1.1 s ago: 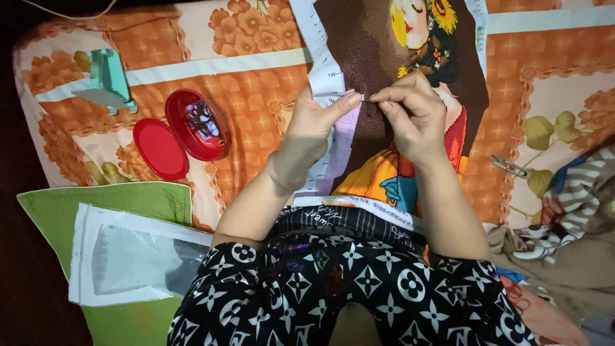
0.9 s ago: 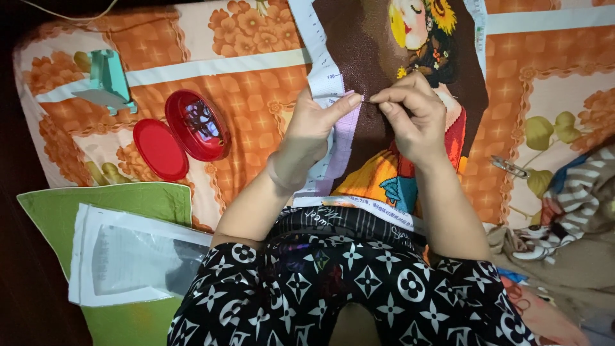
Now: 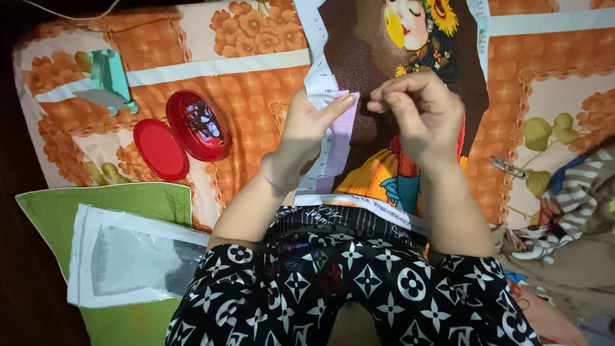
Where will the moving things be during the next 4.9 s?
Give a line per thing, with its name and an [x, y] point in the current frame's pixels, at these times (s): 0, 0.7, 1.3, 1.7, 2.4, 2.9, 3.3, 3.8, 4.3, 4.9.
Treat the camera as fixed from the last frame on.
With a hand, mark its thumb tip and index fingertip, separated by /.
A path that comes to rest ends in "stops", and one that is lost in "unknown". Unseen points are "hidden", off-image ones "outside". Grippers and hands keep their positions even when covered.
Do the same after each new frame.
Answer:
left hand: [353, 98]/[345, 91] [346, 105]/[338, 98] [350, 106]/[343, 96] [351, 105]/[341, 96] [350, 105]/[345, 97] [354, 99]/[348, 86] [356, 99]/[349, 83] [365, 102]/[359, 86] [352, 96]/[344, 85] [350, 99]/[341, 87]
right hand: [388, 91]/[386, 94] [381, 134]/[377, 141] [391, 116]/[386, 112] [375, 110]/[368, 101] [377, 108]/[367, 104] [378, 98]/[370, 100] [379, 99]/[371, 101] [365, 102]/[357, 103] [446, 82]/[444, 80] [379, 113]/[380, 113]

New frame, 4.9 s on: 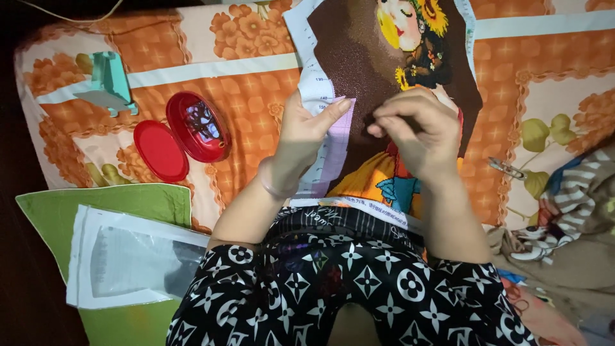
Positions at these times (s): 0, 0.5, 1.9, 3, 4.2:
cross-stitch fabric with girl portrait: [383, 103] [383, 103] [381, 106] [436, 90] [388, 78]
left hand: [348, 101]/[340, 90] [350, 103]/[343, 90] [310, 80]/[316, 69] [352, 149]/[350, 127] [364, 139]/[355, 122]
right hand: [376, 115]/[377, 115] [375, 105]/[364, 101] [371, 108]/[386, 76] unknown

